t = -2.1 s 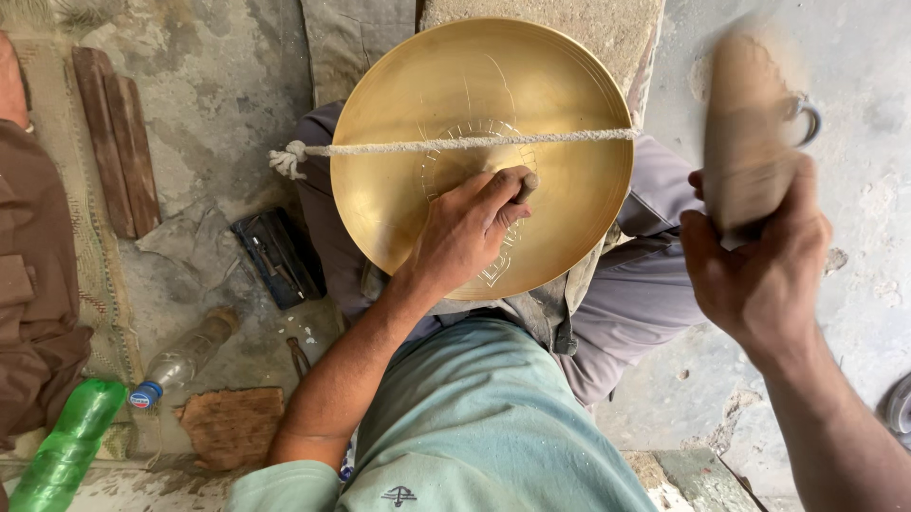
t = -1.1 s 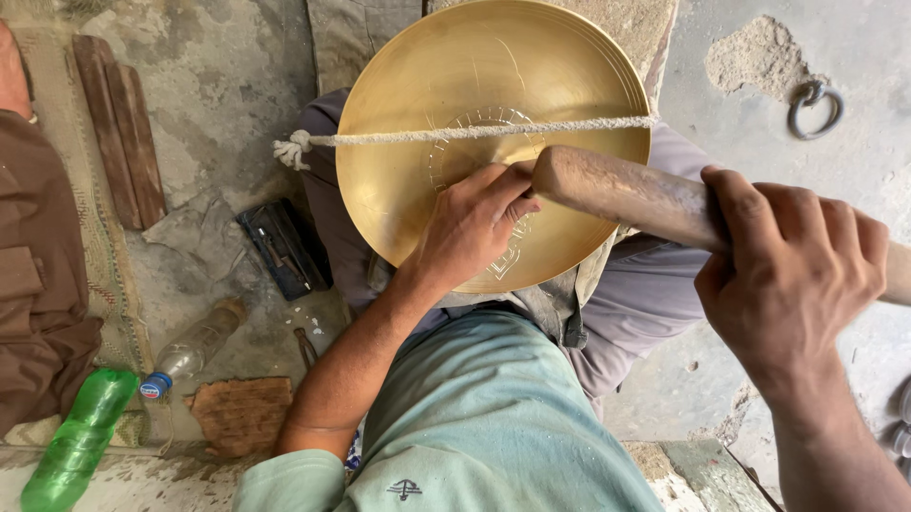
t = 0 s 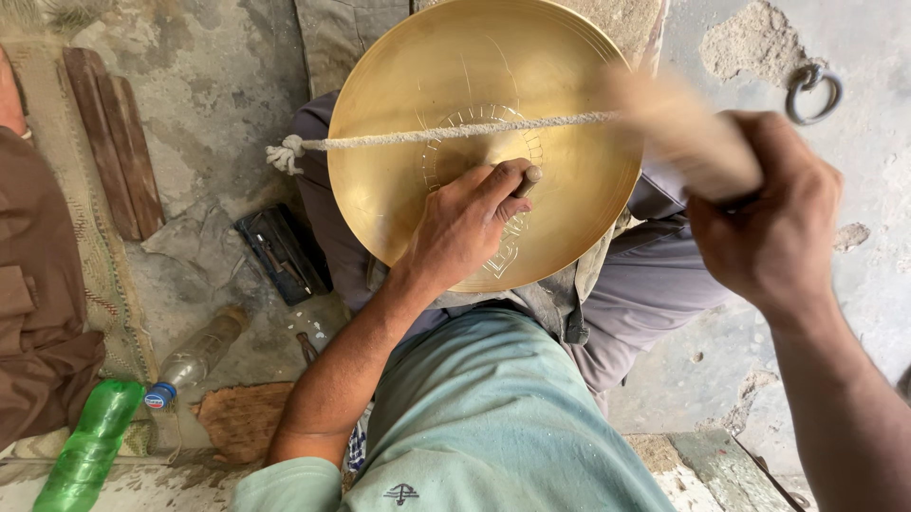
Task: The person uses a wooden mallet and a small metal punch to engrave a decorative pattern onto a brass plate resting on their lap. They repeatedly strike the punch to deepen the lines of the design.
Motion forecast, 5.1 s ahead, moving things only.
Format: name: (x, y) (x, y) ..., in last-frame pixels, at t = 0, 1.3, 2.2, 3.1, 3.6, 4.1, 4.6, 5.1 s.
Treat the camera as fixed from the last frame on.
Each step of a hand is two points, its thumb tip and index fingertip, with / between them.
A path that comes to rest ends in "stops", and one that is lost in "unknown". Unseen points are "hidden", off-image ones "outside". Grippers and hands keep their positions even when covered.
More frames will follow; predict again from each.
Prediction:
wooden mallet stick: (712, 154) (700, 205) (719, 226) (722, 267) (707, 269) (713, 273) (687, 263) (704, 182)
small metal punch: (524, 182) (526, 187) (543, 191) (575, 219) (571, 218) (571, 217) (553, 193) (509, 200)
left hand: (530, 201)/(529, 170) (528, 204)/(536, 171) (543, 206)/(555, 179) (544, 221)/(580, 208) (527, 221)/(577, 210) (530, 217)/(575, 209) (540, 206)/(557, 192) (527, 211)/(516, 205)
right hand: (702, 186)/(709, 140) (720, 213)/(718, 183) (744, 226)/(744, 208) (685, 265)/(702, 256) (677, 273)/(692, 261) (685, 280)/(695, 270) (677, 284)/(698, 258) (718, 206)/(742, 149)

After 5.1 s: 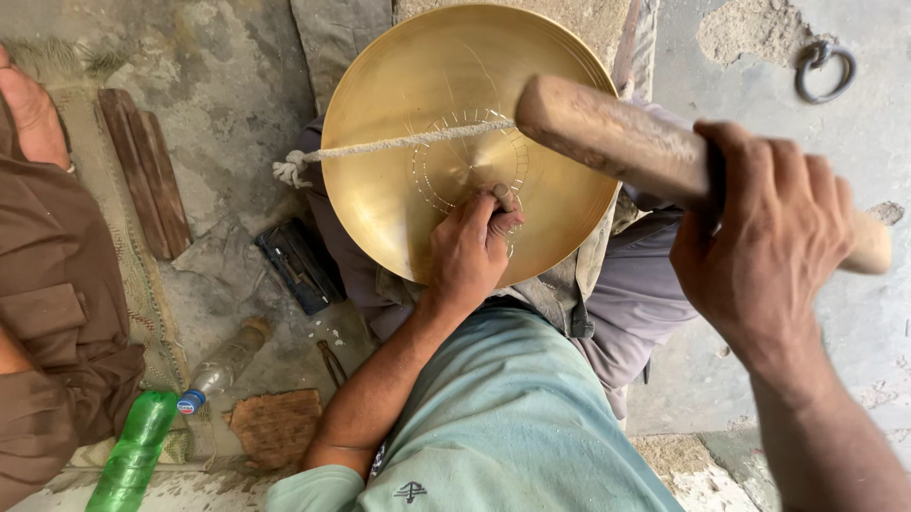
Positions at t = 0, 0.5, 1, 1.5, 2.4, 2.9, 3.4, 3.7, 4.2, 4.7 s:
wooden mallet stick: (690, 168) (686, 167) (693, 173) (694, 179) (682, 199) (685, 223) (699, 217) (682, 185) (657, 172) (653, 176)
small metal punch: (501, 199) (499, 213) (499, 212) (501, 213) (509, 206) (510, 212) (476, 194) (481, 205) (481, 221) (480, 217)
right hand: (708, 191)/(724, 132) (683, 150)/(673, 115) (687, 155)/(679, 116) (705, 166)/(691, 125) (710, 204)/(698, 159) (706, 220)/(692, 184) (735, 224)/(723, 188) (710, 177)/(704, 150) (655, 150)/(636, 113) (676, 163)/(659, 144)

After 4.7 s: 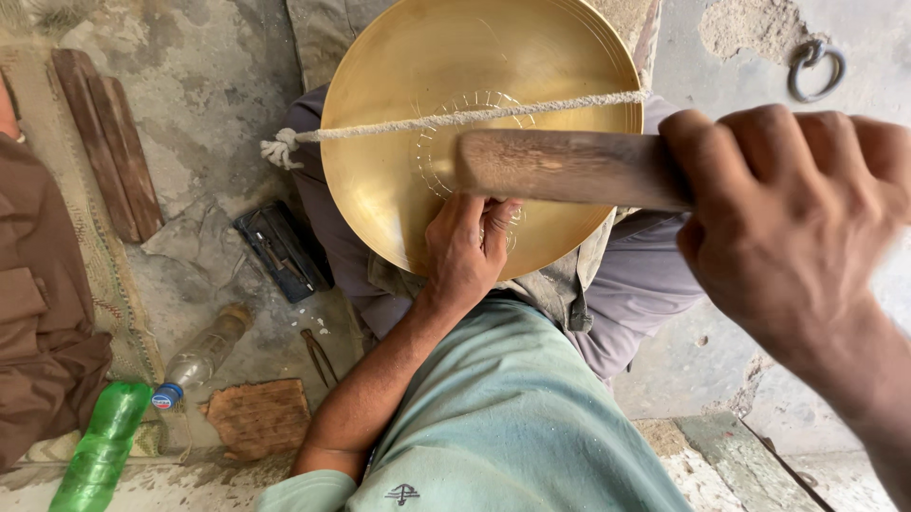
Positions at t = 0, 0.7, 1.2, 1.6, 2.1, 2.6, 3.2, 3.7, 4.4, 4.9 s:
wooden mallet stick: (676, 172) (701, 182) (690, 162) (680, 139) (703, 141) (705, 146) (708, 169) (703, 171) (693, 168) (700, 175)
small metal punch: (487, 208) (489, 205) (497, 195) (495, 190) (500, 189) (500, 190) (501, 197) (505, 196) (509, 188) (511, 188)
right hand: (699, 160)/(686, 139) (702, 146)/(688, 134) (697, 181)/(706, 110) (697, 162)/(686, 124) (721, 176)/(696, 103) (712, 176)/(693, 116) (728, 172)/(704, 119) (723, 189)/(697, 124) (707, 183)/(692, 130) (724, 201)/(712, 157)

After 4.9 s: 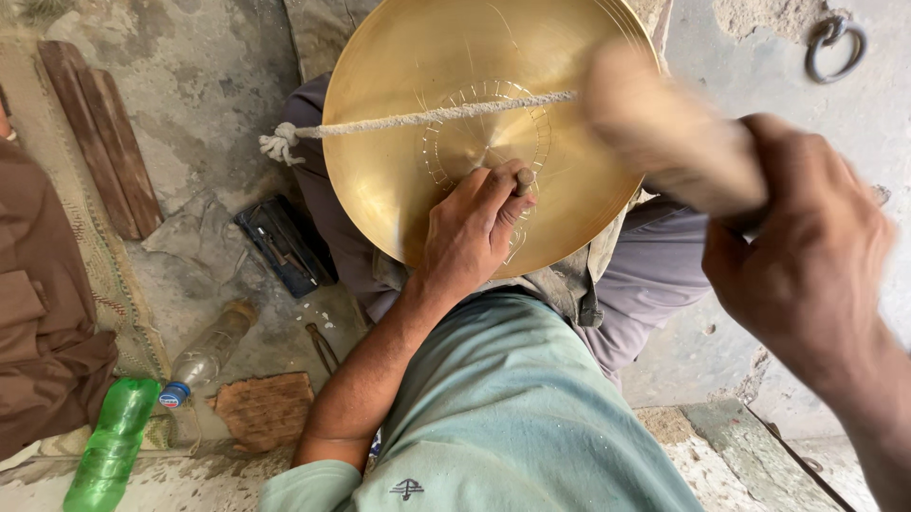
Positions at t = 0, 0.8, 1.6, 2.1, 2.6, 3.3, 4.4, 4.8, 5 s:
wooden mallet stick: (719, 168) (743, 184) (804, 119) (734, 152) (706, 210) (731, 190) (709, 163) (706, 181) (704, 181)
left hand: (531, 197)/(522, 173) (527, 193)/(515, 167) (528, 192)/(515, 169) (528, 193)/(516, 174) (528, 197)/(518, 168) (521, 187)/(510, 159) (523, 190)/(512, 164) (520, 190)/(516, 159) (521, 191)/(519, 159)
right hand: (744, 195)/(732, 149) (774, 201)/(772, 146) (717, 154)/(740, 98) (731, 185)/(729, 121) (738, 225)/(744, 176) (760, 208)/(766, 156) (731, 187)/(726, 117) (712, 192)/(744, 131) (713, 203)/(738, 142)

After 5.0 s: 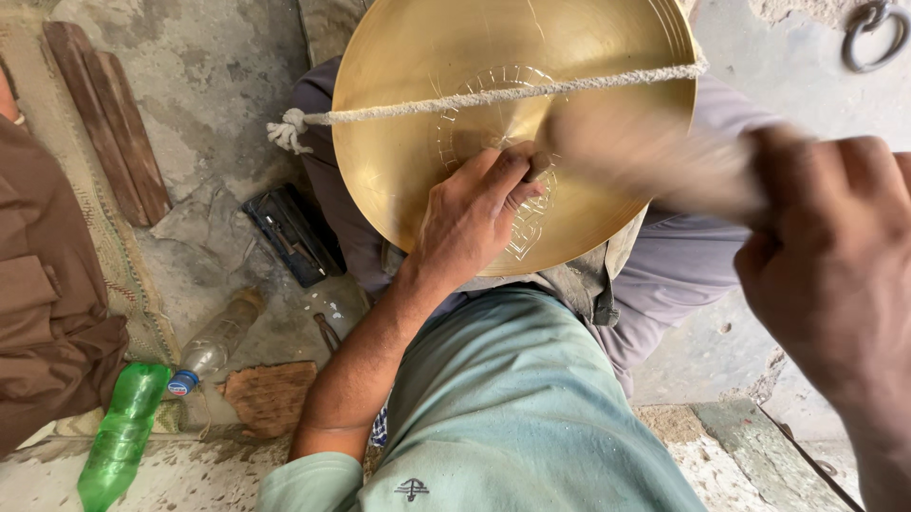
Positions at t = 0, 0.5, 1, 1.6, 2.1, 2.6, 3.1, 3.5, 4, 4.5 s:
wooden mallet stick: (740, 178) (749, 197) (739, 218) (794, 228) (788, 234) (779, 252) (772, 250) (878, 167) (772, 159) (767, 128)
small metal punch: (534, 168) (539, 169) (539, 175) (414, 204) (410, 236) (410, 260) (498, 177) (519, 187) (514, 204) (519, 186)
left hand: (539, 184)/(538, 150) (535, 183)/(543, 152) (526, 185)/(532, 159) (439, 211)/(424, 199) (432, 243)/(416, 227) (433, 268)/(414, 249) (524, 199)/(504, 177) (541, 206)/(524, 193) stops
right hand: (748, 201)/(782, 136) (773, 222)/(772, 157) (765, 231)/(770, 185) (732, 242)/(746, 243) (731, 242)/(748, 238) (726, 254)/(744, 251) (720, 255)/(747, 249) (833, 215)/(887, 165) (761, 147)/(723, 94) (761, 124)/(731, 74)

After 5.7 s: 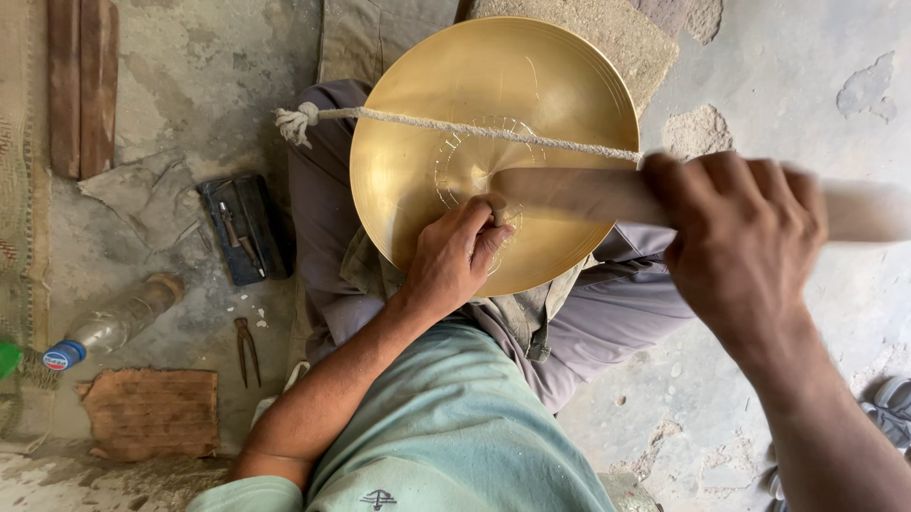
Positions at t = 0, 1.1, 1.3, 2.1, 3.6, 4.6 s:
wooden mallet stick: (690, 202) (672, 209) (685, 215) (652, 262) (641, 229) (632, 220)
small metal punch: (498, 210) (499, 211) (499, 210) (453, 235) (477, 230) (477, 228)
left hand: (508, 227)/(498, 212) (508, 226)/(498, 207) (509, 225)/(501, 206) (482, 229)/(467, 219) (503, 228)/(495, 216) (502, 227)/(493, 216)
right hand: (680, 195)/(661, 158) (694, 220)/(672, 171) (694, 211)/(679, 170) (649, 261)/(654, 213) (620, 224)/(635, 207) (605, 212)/(622, 188)

